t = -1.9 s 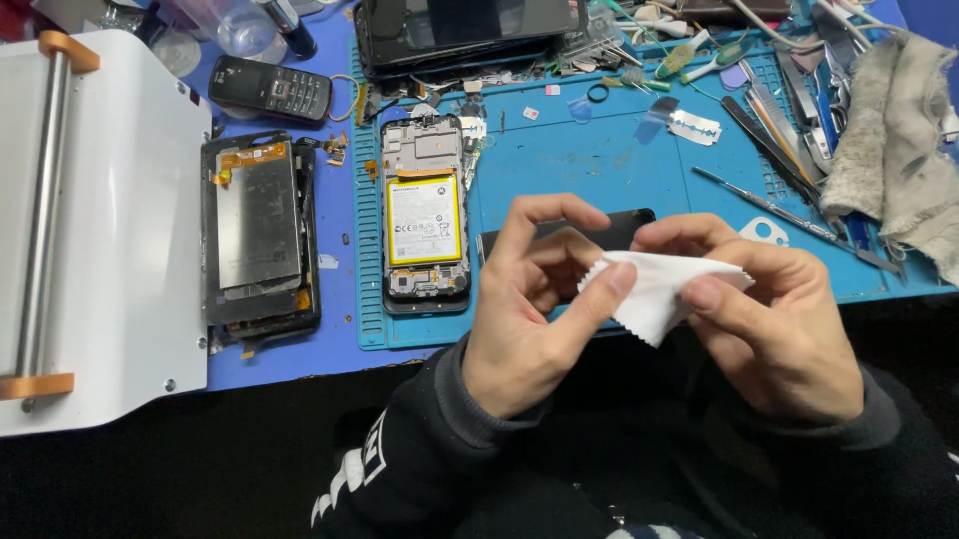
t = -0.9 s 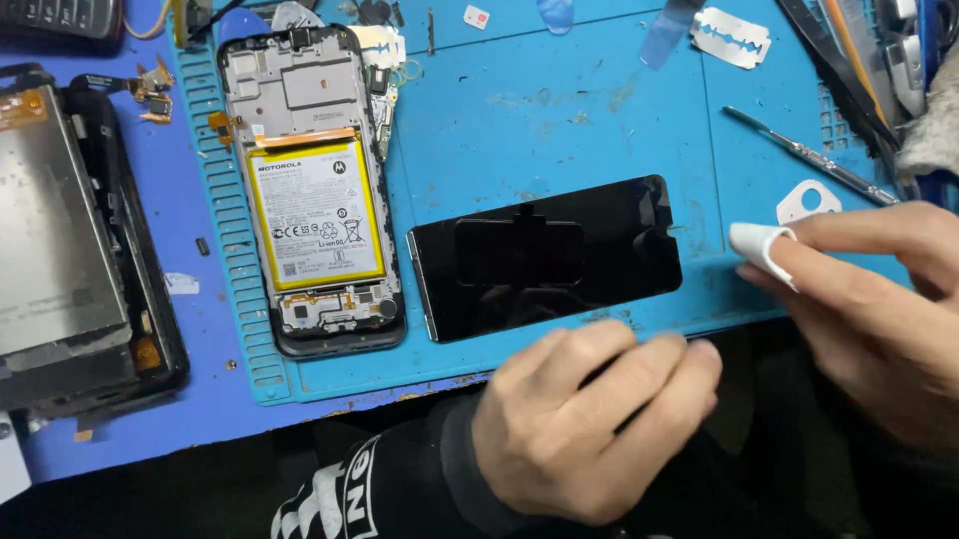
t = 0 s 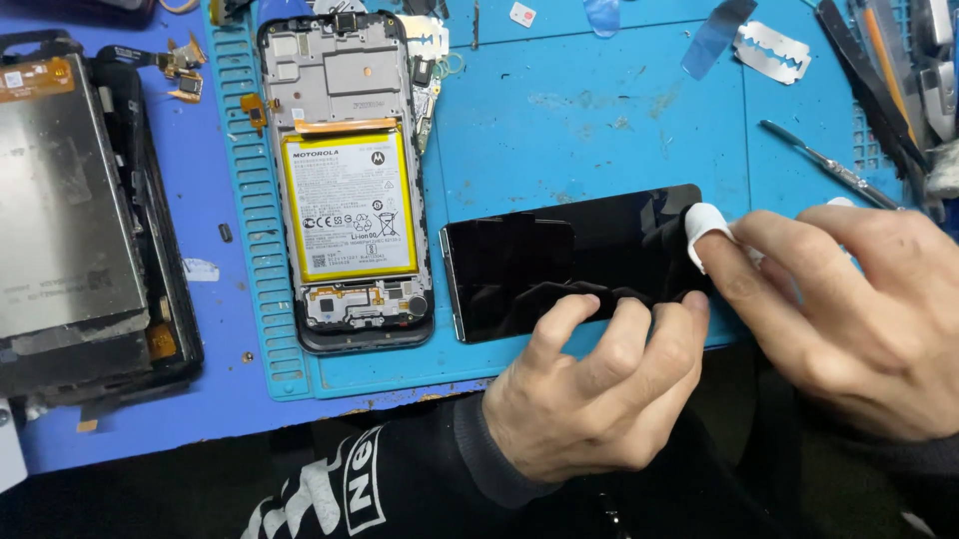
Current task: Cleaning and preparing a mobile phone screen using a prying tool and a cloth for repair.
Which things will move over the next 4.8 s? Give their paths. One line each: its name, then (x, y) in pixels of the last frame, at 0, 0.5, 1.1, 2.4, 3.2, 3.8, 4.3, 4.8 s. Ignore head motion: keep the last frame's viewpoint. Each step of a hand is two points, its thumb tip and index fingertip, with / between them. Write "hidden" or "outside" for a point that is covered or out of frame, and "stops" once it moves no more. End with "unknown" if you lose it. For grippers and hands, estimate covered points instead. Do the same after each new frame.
white cleaning cloth: (706, 229) (777, 239) (694, 229) (691, 215) (680, 210) (693, 200) (689, 201) (717, 204)
left hand: (673, 345)/(691, 303) (672, 347)/(692, 301) (676, 350)/(694, 304) (678, 356)/(678, 315) (674, 354)/(685, 309) (674, 354)/(687, 309) (671, 351)/(686, 309) (667, 349)/(671, 321)
right hand: (774, 266)/(707, 222) (821, 286)/(747, 264) (749, 263)/(695, 216) (737, 252)/(684, 211) (752, 240)/(691, 197) (763, 237)/(699, 205) (759, 241)/(693, 203) (798, 204)/(719, 197)

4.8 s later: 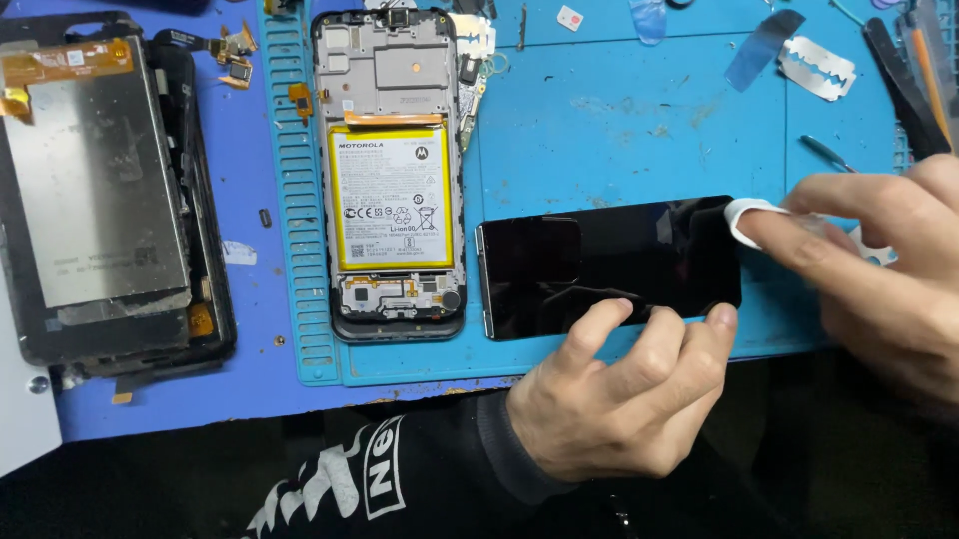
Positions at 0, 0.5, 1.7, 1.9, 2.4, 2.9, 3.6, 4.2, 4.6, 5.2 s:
white cleaning cloth: (748, 216) (736, 216) (718, 213) (730, 213) (720, 211) (690, 215) (677, 215) (624, 217) (658, 216) (667, 218)
left hand: (694, 358)/(700, 331) (698, 363)/(694, 338) (697, 358)/(700, 328) (697, 361)/(697, 334) (692, 364)/(702, 329) (699, 366)/(699, 329) (690, 375)/(682, 337) (685, 385)/(677, 339) (681, 379)/(682, 329) (677, 365)/(701, 342)
right hand: (831, 219)/(752, 209) (835, 243)/(747, 214) (821, 246)/(736, 212) (825, 227)/(738, 212) (829, 240)/(740, 207) (804, 257)/(715, 218) (756, 268)/(674, 221) (688, 247)/(633, 217) (743, 259)/(668, 217) (727, 300)/(668, 213)

